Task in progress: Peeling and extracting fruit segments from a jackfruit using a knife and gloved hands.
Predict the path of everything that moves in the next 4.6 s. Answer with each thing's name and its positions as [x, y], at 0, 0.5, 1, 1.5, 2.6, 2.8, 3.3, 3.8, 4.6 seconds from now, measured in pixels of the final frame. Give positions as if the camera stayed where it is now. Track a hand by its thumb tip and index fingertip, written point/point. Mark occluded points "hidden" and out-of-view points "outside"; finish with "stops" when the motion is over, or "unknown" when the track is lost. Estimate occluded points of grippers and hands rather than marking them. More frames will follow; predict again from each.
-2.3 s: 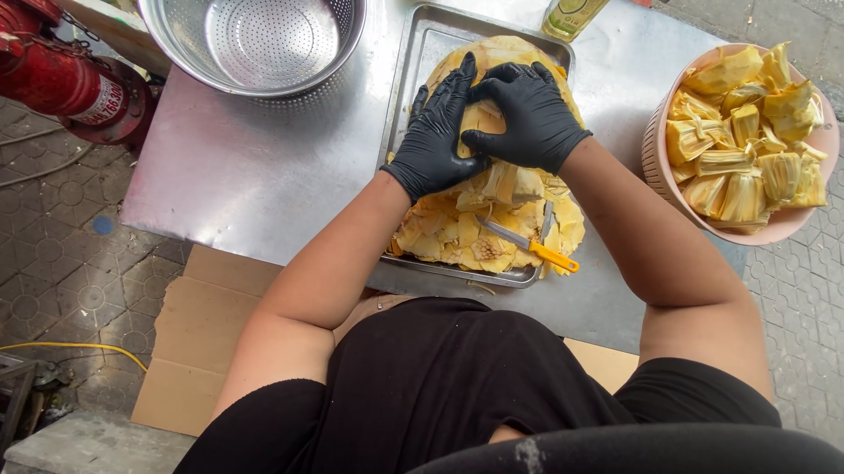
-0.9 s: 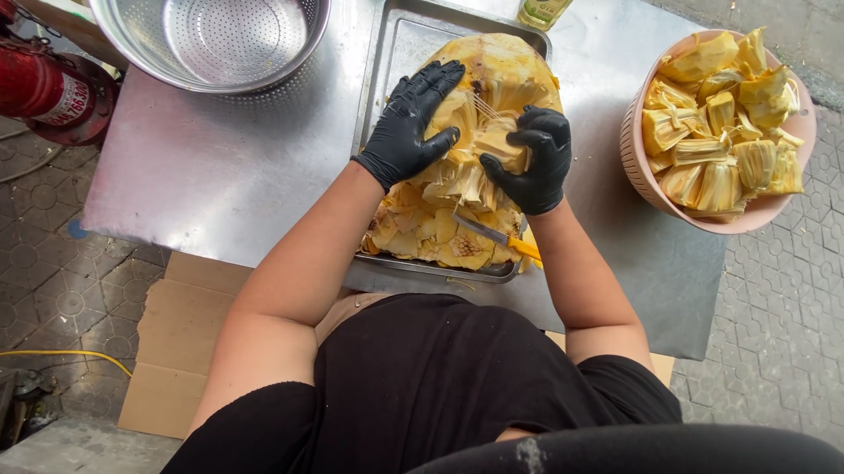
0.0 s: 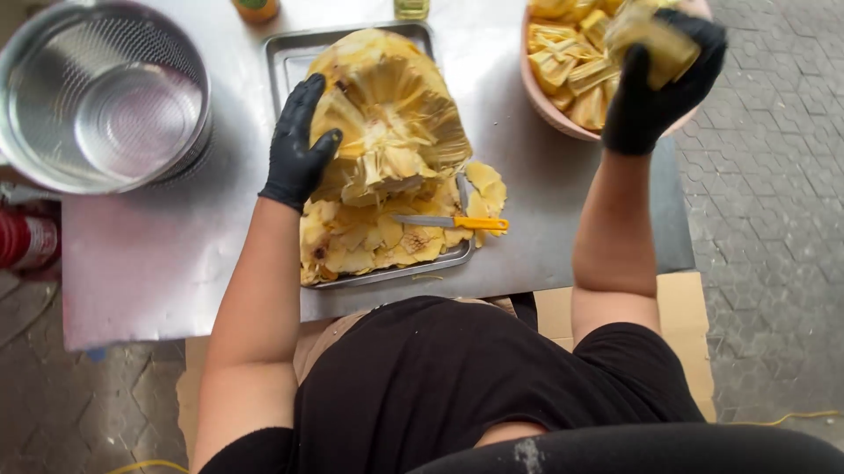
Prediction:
large peeled jackfruit: [386, 116] [404, 127] [391, 136] [378, 125] [386, 124] [393, 116] [397, 121] [378, 122] [374, 119]
jackfruit chunk: [654, 42] [666, 37] [679, 31] stops
jackfruit chunk: hidden hidden hidden hidden [377, 163] [392, 157] [631, 33] hidden hidden
left hand: [336, 137]/[325, 83] [345, 142]/[349, 86] [357, 123]/[327, 99] [355, 143]/[289, 117] [363, 175]/[333, 122] [359, 171]/[332, 119] [342, 158]/[323, 99] [323, 155]/[314, 91] [391, 156]/[388, 142]

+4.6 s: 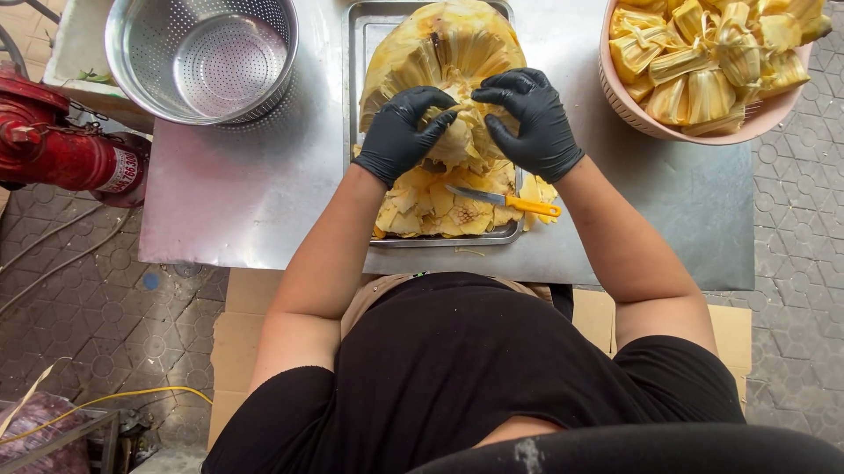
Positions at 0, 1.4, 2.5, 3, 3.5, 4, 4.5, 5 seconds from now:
large peeled jackfruit: [443, 79] [456, 70] [447, 75] [433, 101] [426, 75] [439, 64] [430, 53] [441, 70]
left hand: [454, 119]/[453, 105] [436, 145]/[436, 105] [356, 48]/[379, 58] [355, 94]/[343, 57] [396, 124]/[344, 54] [470, 130]/[510, 38] [486, 94]/[502, 12] [475, 63]/outside

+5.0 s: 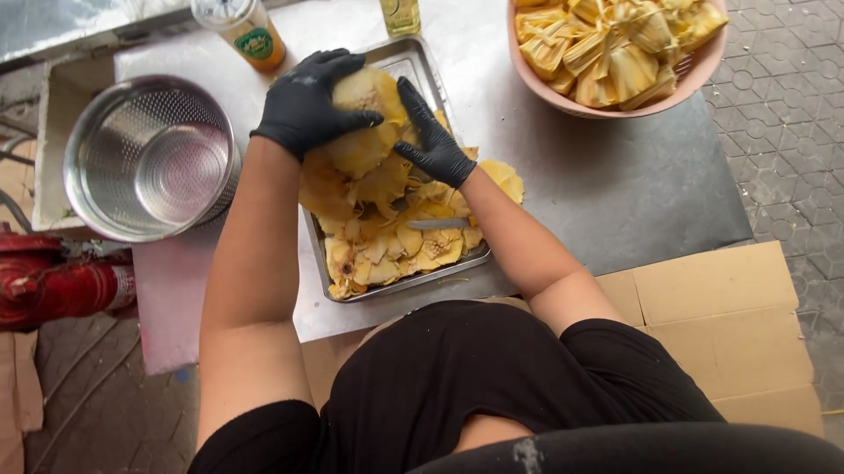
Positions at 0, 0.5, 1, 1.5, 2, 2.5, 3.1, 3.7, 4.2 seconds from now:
large peeled jackfruit: [353, 134] [350, 132] [357, 134] [362, 120] [365, 123] [359, 125] [368, 127] stops
left hand: [377, 122]/[359, 58] [379, 121]/[365, 56] [380, 122]/[366, 58] [382, 108]/[362, 48] stops
right hand: [390, 145]/[399, 82] [402, 135]/[400, 86] [404, 134]/[407, 94] [402, 148]/[416, 120] [385, 160]/[403, 135] [384, 173]/[390, 156] [390, 184]/[390, 162] unknown

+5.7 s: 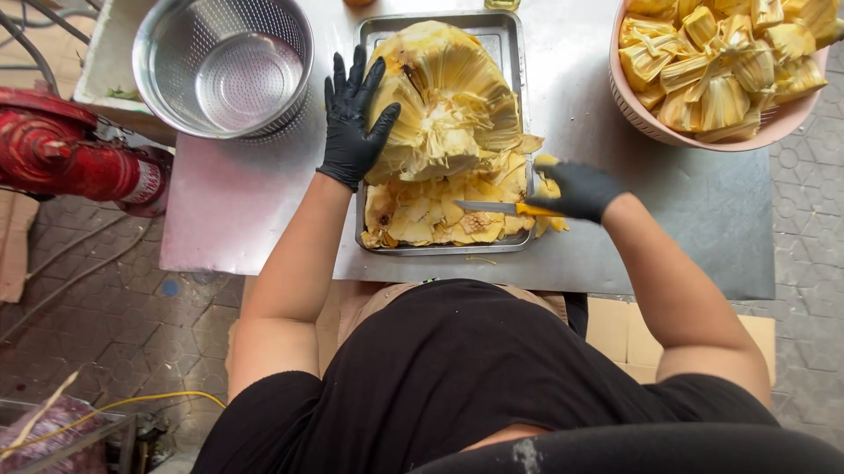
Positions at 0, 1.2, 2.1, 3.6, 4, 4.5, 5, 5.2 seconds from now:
large peeled jackfruit: [442, 100] [417, 94] [415, 91] [418, 90] [423, 91] [424, 88] [424, 89] [425, 82]
yellow-handled knife: [516, 208] [477, 104] [444, 117] [434, 132] [428, 136] [435, 165] [428, 153] [418, 145]
left hand: [398, 108]/[384, 61] [404, 111]/[391, 63] [406, 116]/[392, 68] [419, 118]/[399, 71] [421, 115]/[398, 69] [422, 115]/[397, 69] [420, 102]/[393, 60] [421, 98]/[394, 55]
right hand: [526, 198]/[536, 160] [497, 114]/[494, 93] [463, 123]/[461, 112] [457, 144]/[454, 130] [451, 151]/[447, 139] [457, 176]/[443, 150] [456, 164]/[442, 141] [445, 158]/[433, 134]

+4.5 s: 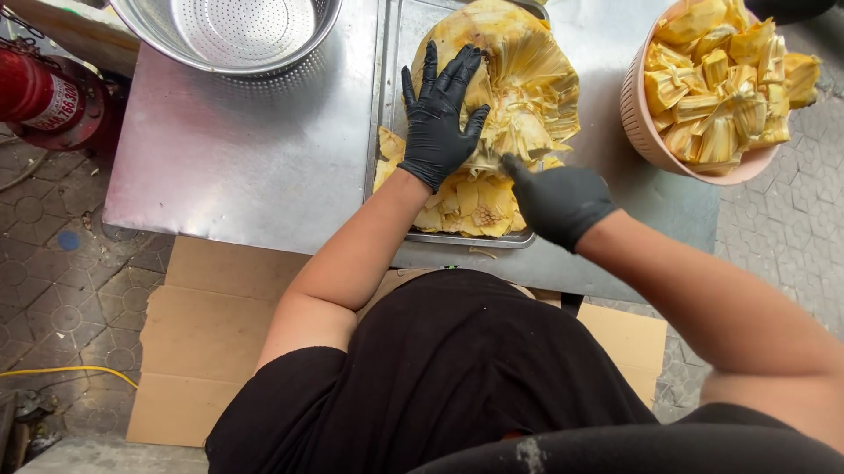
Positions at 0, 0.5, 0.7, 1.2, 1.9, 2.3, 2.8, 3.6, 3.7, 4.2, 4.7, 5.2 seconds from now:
large peeled jackfruit: [496, 84] [493, 85] [494, 78] [490, 77] [492, 71] [493, 77] [497, 81] [499, 73] [500, 71] [498, 48] [504, 47] [513, 62]
yellow-handled knife: [506, 169] [499, 153] [491, 142] [499, 159] [491, 139] hidden hidden [503, 219] [496, 217] [499, 232] stops
jackfruit chunk: hidden hidden hidden hidden hidden hidden hidden hidden hidden [462, 61] [485, 60] [498, 134]
left hand: [482, 111]/[476, 56] [480, 97]/[472, 46] [480, 93]/[472, 40] [479, 89]/[473, 36] [481, 84]/[471, 32] [477, 79]/[469, 31] [474, 78]/[467, 33] [473, 83]/[420, 36] [474, 85]/[421, 36] [472, 87]/[420, 35] [473, 90]/[425, 34] [469, 96]/[429, 39]
right hand: [519, 183]/[502, 153] [516, 170]/[499, 142] [505, 162]/[491, 133] [504, 174]/[504, 147] [499, 165]/[505, 170] [500, 169]/[509, 161] [478, 163]/[487, 164] [504, 228]/[515, 228] [501, 226]/[512, 220] [453, 75]/[465, 23] [482, 69]/[477, 31] [497, 131]/[497, 102]

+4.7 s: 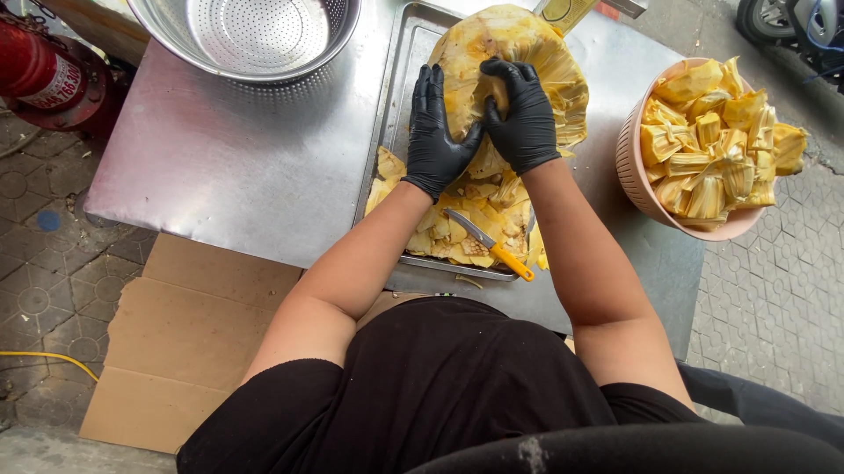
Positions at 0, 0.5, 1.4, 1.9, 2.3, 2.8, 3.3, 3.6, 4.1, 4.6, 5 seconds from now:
large peeled jackfruit: [509, 84] [517, 97] [514, 114] [507, 111] [502, 109] [497, 111] [515, 127] [536, 169] [568, 155] [521, 108] [504, 85]
yellow-handled knife: [493, 246] [493, 246] [493, 246] [493, 246] [493, 246] [493, 246] [493, 246] [493, 246] [493, 246] [516, 246] [589, 204]
jackfruit chunk: [491, 95] [498, 164] [748, 172] hidden hidden hidden hidden hidden hidden hidden hidden
left hand: [478, 120]/[436, 65] [473, 125]/[440, 69] [466, 96]/[476, 55] [474, 97]/[442, 55] [465, 95]/[433, 54] [410, 64]/[433, 84] [490, 102]/[477, 50] [562, 196]/[582, 125] [546, 172]/[541, 102] [490, 143]/[475, 74] [498, 168]/[481, 132]
right hand: [487, 103]/[485, 68] [497, 161]/[499, 136] [739, 165]/[782, 145] [720, 151]/[762, 129] [545, 100]/[580, 56] [571, 66]/[552, 72] [585, 123]/[562, 95] [580, 121]/[560, 111] [581, 206]/[578, 191] [533, 268]/[527, 243] [589, 226]/[594, 194]

